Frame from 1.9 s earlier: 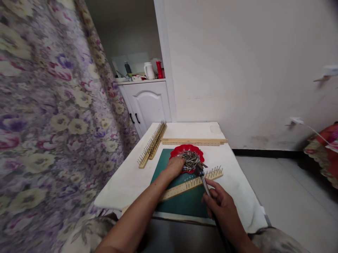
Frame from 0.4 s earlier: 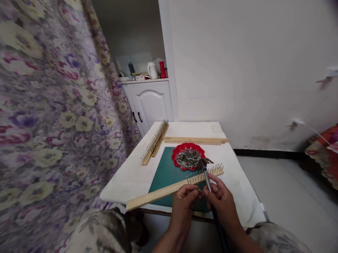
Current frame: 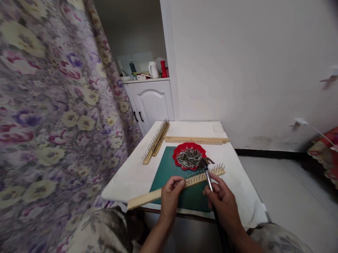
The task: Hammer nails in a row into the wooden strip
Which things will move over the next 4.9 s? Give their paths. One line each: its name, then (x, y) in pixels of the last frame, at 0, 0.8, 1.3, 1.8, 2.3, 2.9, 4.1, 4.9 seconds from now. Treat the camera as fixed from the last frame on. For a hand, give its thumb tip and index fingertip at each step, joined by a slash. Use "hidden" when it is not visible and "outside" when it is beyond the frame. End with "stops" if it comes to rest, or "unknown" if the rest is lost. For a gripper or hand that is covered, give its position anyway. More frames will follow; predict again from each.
claw hammer: (212, 193) (208, 192) (198, 197) (197, 197) (202, 194) (220, 185) (215, 186) (213, 187)
wooden strip partly filled with nails: (181, 186) (181, 186) (181, 187) (180, 187) (181, 187) (183, 185) (187, 182) (187, 182)
left hand: (185, 182)/(185, 181) (185, 179)/(186, 181) (185, 179)/(186, 183) (184, 180)/(185, 184) (185, 180)/(187, 182) (185, 189)/(185, 184) (183, 161)/(184, 164) (185, 159)/(186, 162)
right hand: (206, 187)/(207, 174) (203, 189)/(203, 177) (193, 196)/(192, 182) (193, 198)/(191, 183) (197, 194)/(196, 179) (215, 182)/(216, 168) (211, 183)/(210, 171) (208, 183)/(208, 172)

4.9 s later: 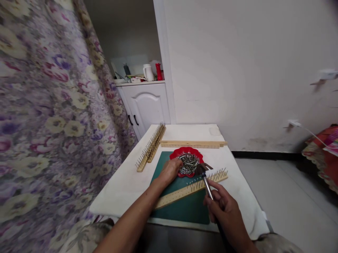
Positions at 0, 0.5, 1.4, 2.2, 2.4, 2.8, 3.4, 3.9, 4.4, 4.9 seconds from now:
claw hammer: (212, 198) (214, 203) (213, 204) (205, 211) (204, 211) (204, 211) (211, 202) (211, 201) stops
steel nail: hidden (180, 188) (188, 190) (188, 190) (188, 190) (188, 190) hidden hidden hidden hidden
left hand: (181, 166)/(183, 169) (180, 185)/(179, 187) (187, 190)/(189, 193) (187, 192)/(187, 196) (187, 192)/(187, 197) (187, 192)/(188, 197) (181, 185)/(184, 185) (179, 170)/(180, 172) (178, 170)/(180, 172) (180, 167)/(183, 167)
right hand: (207, 195)/(206, 181) (208, 198)/(207, 183) (206, 200)/(205, 184) (199, 212)/(196, 195) (200, 213)/(196, 195) (199, 213)/(195, 195) (206, 200)/(205, 185) stops

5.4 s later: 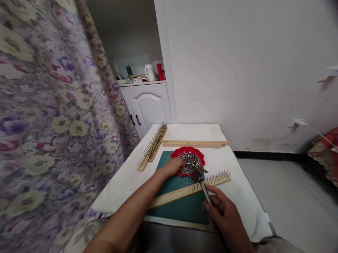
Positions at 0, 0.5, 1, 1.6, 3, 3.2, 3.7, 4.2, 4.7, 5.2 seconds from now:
claw hammer: (209, 201) (210, 202) (209, 203) (208, 204) (197, 207) (197, 207) (200, 207) (207, 202) stops
steel nail: hidden hidden (178, 180) (184, 187) (185, 188) (185, 187) (186, 188) hidden hidden hidden
left hand: (181, 170)/(182, 172) (179, 168)/(181, 170) (180, 181)/(178, 183) (184, 186)/(184, 190) (185, 187)/(183, 195) (185, 188)/(184, 195) (185, 188)/(186, 192) (181, 188)/(185, 188) (180, 169)/(181, 171) (180, 170)/(181, 170)
right hand: (204, 201)/(203, 187) (204, 199)/(203, 185) (203, 201)/(202, 186) (203, 201)/(202, 187) (192, 209)/(190, 193) (193, 209)/(191, 193) (196, 208)/(194, 192) (202, 201)/(201, 186) stops

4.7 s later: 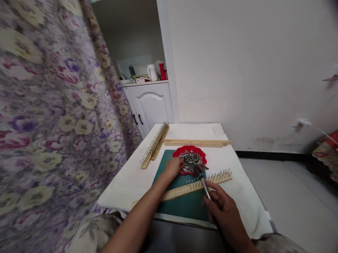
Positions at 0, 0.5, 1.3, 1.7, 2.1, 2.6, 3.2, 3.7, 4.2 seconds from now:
steel nail: hidden hidden hidden hidden hidden (182, 161) (200, 194) (199, 204) (186, 190)
left hand: (181, 167)/(183, 169) (181, 168)/(183, 168) (184, 165)/(188, 165) (182, 167)/(184, 168) (183, 166)/(183, 169) (183, 162)/(183, 161) (199, 192)/(195, 191) (196, 210)/(200, 213) (186, 190)/(185, 192)
right hand: (204, 197)/(203, 183) (205, 196)/(203, 182) (205, 195)/(204, 182) (206, 194)/(205, 181) (207, 194)/(205, 181) (206, 194)/(205, 181) (205, 194)/(208, 178) (202, 204)/(201, 184) (205, 199)/(205, 182)

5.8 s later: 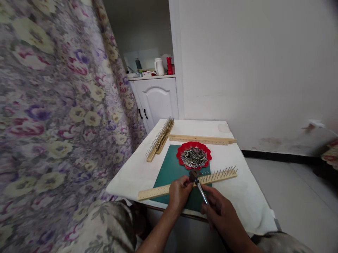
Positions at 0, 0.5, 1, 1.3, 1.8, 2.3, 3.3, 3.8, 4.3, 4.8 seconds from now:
claw hammer: (206, 201) (205, 201) (211, 198) (216, 194) (214, 191) (215, 190) (215, 191) (215, 192) (213, 193) (208, 197)
steel nail: hidden hidden hidden hidden hidden hidden (189, 161) (189, 176) (190, 178) (191, 178)
left hand: (191, 183)/(192, 187) (191, 184)/(192, 188) (187, 186)/(188, 182) (180, 191)/(182, 183) (183, 177)/(185, 175) (191, 160)/(188, 163) (190, 161)/(189, 162) (189, 176)/(189, 178) (190, 177)/(191, 179) (190, 179)/(191, 180)
right hand: (202, 204)/(198, 187) (202, 205)/(198, 187) (207, 197)/(205, 182) (212, 192)/(211, 178) (210, 191)/(209, 178) (210, 188)/(209, 176) (210, 187)/(210, 175) (209, 189)/(209, 177) (208, 191)/(207, 178) (203, 196)/(201, 183)

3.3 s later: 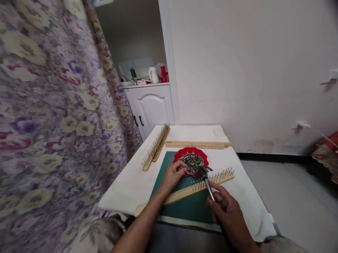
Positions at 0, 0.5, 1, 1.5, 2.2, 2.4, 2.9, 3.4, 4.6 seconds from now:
claw hammer: (213, 199) (213, 200) (211, 201) (206, 206) (201, 206) (201, 207) (204, 205) (211, 199) (212, 198)
steel nail: (186, 168) (186, 184) (188, 186) (189, 186) (188, 187) (188, 187) (189, 187) hidden hidden
left hand: (187, 169)/(187, 169) (187, 184)/(187, 186) (187, 185)/(189, 187) (188, 187)/(189, 188) (188, 187)/(189, 190) (187, 188)/(189, 191) (188, 188)/(190, 190) (181, 169)/(184, 169) (184, 166)/(186, 168)
right hand: (208, 196)/(207, 182) (207, 198)/(206, 184) (206, 199)/(205, 185) (201, 206)/(199, 191) (197, 208)/(195, 193) (197, 210)/(194, 193) (200, 207)/(198, 192) (207, 198)/(205, 184) (207, 196)/(206, 182)

